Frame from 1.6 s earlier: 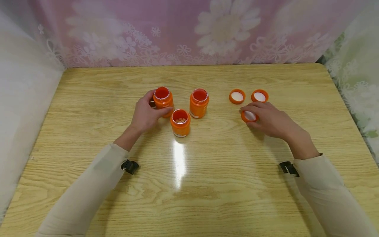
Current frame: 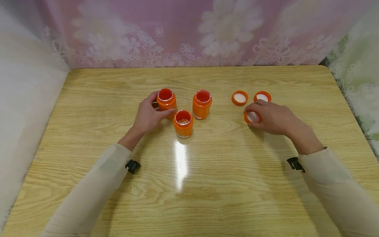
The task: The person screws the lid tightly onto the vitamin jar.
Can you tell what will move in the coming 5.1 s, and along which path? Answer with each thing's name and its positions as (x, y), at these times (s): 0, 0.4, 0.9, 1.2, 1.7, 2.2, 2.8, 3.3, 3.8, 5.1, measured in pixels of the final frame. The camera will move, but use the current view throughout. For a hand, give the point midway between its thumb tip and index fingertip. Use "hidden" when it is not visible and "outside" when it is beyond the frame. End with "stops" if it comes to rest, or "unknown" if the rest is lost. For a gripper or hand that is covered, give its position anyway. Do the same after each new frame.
orange screw lid with white liner: (252, 117) (253, 114) (254, 110) (252, 105) (240, 93) (235, 87) (230, 84) (229, 75) (228, 73) (215, 79)
right hand: (251, 120) (251, 117) (250, 112) (249, 107) (235, 95) (231, 89) (226, 87) (227, 79) (227, 77) (211, 83)

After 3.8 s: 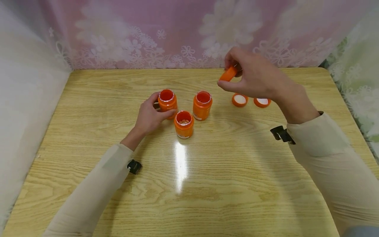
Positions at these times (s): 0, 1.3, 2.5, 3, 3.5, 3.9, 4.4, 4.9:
orange screw lid with white liner: (228, 74) (216, 80) (183, 82) (166, 86) (164, 91) (164, 95) stops
right hand: (227, 78) (211, 84) (179, 85) (165, 90) (163, 96) (164, 100) stops

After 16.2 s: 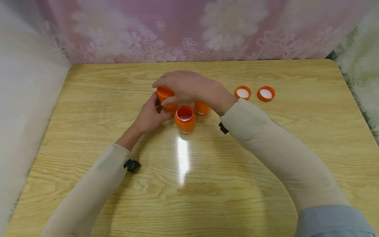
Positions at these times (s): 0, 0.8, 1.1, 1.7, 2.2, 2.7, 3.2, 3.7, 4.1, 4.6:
left hand: (174, 101) (152, 108) (157, 115) (160, 121) (160, 121) (162, 121) (167, 121) (174, 120) (181, 121) (190, 120)
right hand: (162, 95) (222, 70) (243, 82) unknown

